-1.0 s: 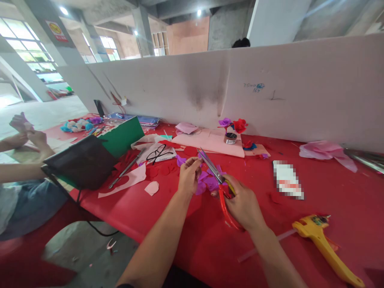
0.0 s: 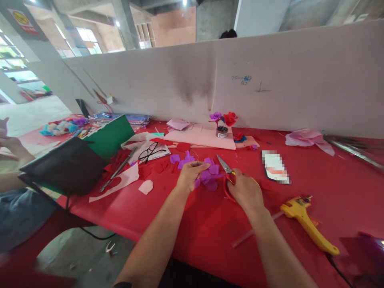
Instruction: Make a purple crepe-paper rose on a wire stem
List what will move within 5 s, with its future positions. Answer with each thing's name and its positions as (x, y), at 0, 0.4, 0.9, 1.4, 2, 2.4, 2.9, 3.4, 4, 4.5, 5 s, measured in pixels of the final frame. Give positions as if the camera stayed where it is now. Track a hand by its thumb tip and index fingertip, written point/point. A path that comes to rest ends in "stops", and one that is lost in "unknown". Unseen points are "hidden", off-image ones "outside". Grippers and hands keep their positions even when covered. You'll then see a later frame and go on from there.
yellow hot glue gun: (299, 211) (299, 211) (299, 211) (299, 211) (299, 211) (299, 211) (299, 211) (299, 211) (314, 214) (285, 251) (254, 268)
purple paper rosebud on wire stem: (208, 162) (216, 168) (217, 168) (217, 169) (215, 169) (211, 160) (216, 161) (219, 165) hidden hidden hidden
purple crepe-paper petal: hidden hidden hidden hidden hidden (223, 174) (223, 168) (226, 177) (224, 181) (216, 212) (217, 212)
left hand: (211, 164)/(206, 167) (220, 172)/(217, 174) (218, 173)/(217, 175) (217, 173)/(216, 175) (216, 173)/(215, 175) (221, 173)/(219, 172) (226, 173)/(226, 172) (229, 181)/(225, 181) (224, 179)/(220, 183) (213, 209)/(213, 216) (218, 210)/(216, 208)
right hand: (231, 179)/(232, 174) (218, 172)/(217, 172) (221, 171)/(222, 173) (221, 170)/(222, 171) (222, 170)/(220, 169) (224, 169)/(225, 168) (226, 169)/(227, 166) (263, 187)/(259, 180) (309, 221)/(320, 212) (264, 236)/(264, 233) (245, 251)/(250, 264)

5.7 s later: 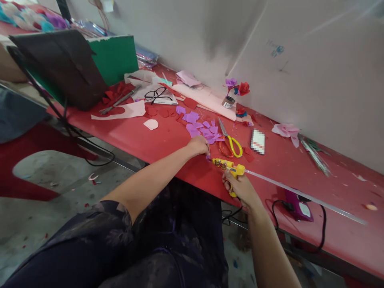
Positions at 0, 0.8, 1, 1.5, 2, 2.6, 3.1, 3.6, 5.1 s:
yellow hot glue gun: (232, 170) (233, 169) (235, 169) (237, 170) (244, 173) (263, 171) stops
purple paper rosebud on wire stem: hidden hidden hidden hidden hidden hidden (216, 130) (219, 132) (233, 125)
purple crepe-paper petal: (208, 158) (209, 157) (208, 157) (208, 157) (208, 157) (208, 154) (215, 136) (220, 135) (233, 126)
left hand: (209, 156)/(209, 154) (209, 156)/(209, 154) (209, 156)/(210, 154) (209, 156)/(209, 154) (209, 156)/(209, 154) (208, 151)/(209, 152) (216, 138)/(218, 139) (217, 138)/(220, 136) (230, 128)/(226, 128)
right hand: (225, 168)/(223, 180) (225, 168)/(225, 180) (227, 168)/(227, 180) (229, 169)/(229, 182) (236, 172)/(234, 184) (258, 169)/(264, 164) (220, 142)/(217, 139) (222, 138)/(220, 137) (239, 125)/(238, 125)

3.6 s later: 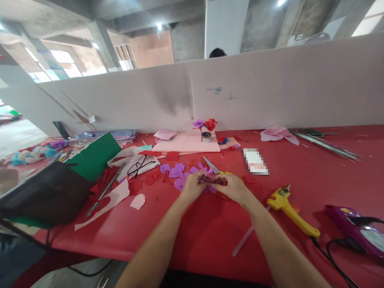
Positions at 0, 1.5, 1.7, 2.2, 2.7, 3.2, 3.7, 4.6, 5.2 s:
purple paper rosebud on wire stem: (207, 178) (214, 168) stops
purple crepe-paper petal: (209, 182) (215, 168) (216, 168) (215, 169) (216, 169) (216, 169) (216, 168) hidden hidden
left hand: (209, 185)/(211, 181) (213, 173)/(210, 173) (213, 174)/(211, 173) (214, 174)/(212, 173) (214, 174)/(213, 174) (214, 175)/(213, 175) (213, 174)/(211, 174) (212, 175)/(210, 175) (212, 176)/(212, 177)
right hand: (212, 185)/(210, 183) (219, 166)/(219, 165) (219, 166)/(219, 166) (220, 167)/(218, 166) (220, 167)/(219, 166) (219, 167)/(218, 166) (222, 167)/(220, 165) (212, 174)/(212, 170) (212, 176)/(211, 172)

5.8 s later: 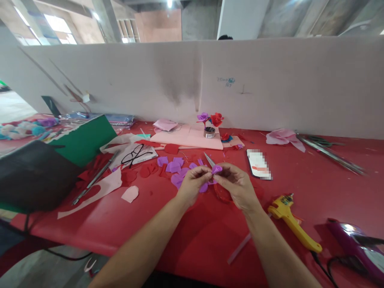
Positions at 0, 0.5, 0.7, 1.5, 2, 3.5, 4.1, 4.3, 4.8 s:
purple paper rosebud on wire stem: (217, 170) (215, 164) (213, 162) (217, 165) (213, 165) (216, 165) (218, 168) (217, 169) (213, 166)

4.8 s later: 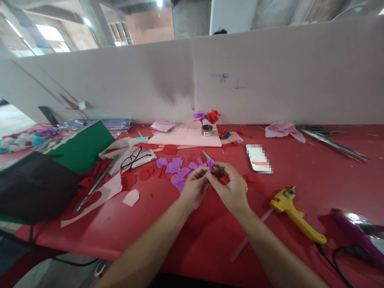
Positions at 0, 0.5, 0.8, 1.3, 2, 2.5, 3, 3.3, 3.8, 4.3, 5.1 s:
purple paper rosebud on wire stem: (211, 164) (212, 165) (211, 164) (191, 151) (195, 154) (210, 164) (210, 164) (210, 164) (211, 166) (212, 167) (165, 148)
left hand: (213, 174)/(210, 172) (214, 175)/(210, 173) (213, 174)/(209, 172) (196, 162)/(193, 163) (196, 161)/(193, 163) (208, 169)/(206, 171) (211, 172)/(207, 170) (211, 172)/(208, 170) (211, 173)/(209, 170) (211, 173)/(211, 170) (171, 153)/(168, 156)
right hand: (210, 173)/(211, 167) (209, 172)/(211, 170) (209, 172)/(211, 167) (236, 158)/(230, 161) (218, 176)/(216, 176) (215, 171)/(218, 167) (212, 172)/(213, 171) (212, 171)/(213, 171) (213, 171)/(214, 171) (213, 172)/(214, 170) (217, 173)/(214, 169)

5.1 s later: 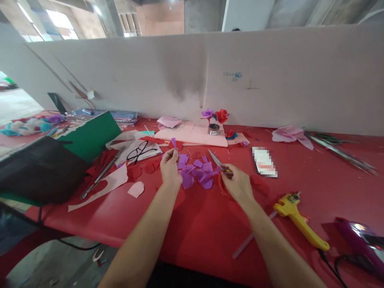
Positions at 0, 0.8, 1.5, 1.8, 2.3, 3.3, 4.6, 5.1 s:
purple paper rosebud on wire stem: (174, 143) (174, 144) (182, 144) (185, 150) (191, 156) (204, 156) (207, 157) (214, 168)
purple crepe-paper petal: hidden hidden hidden (202, 162) (203, 161) (214, 166) (218, 174) (221, 186)
left hand: (180, 148)/(176, 151) (178, 149)/(176, 151) (185, 152)/(182, 152) (188, 156)/(186, 158) (194, 162)/(193, 161) (217, 169)/(212, 167) (220, 172)/(215, 173) (223, 184)/(219, 183)
right hand: (223, 173)/(220, 168) (203, 167)/(202, 167) (204, 165)/(203, 166) (204, 162)/(203, 163) (205, 161)/(204, 162) (220, 163)/(221, 163) (224, 174)/(223, 173) (295, 221)/(298, 209)

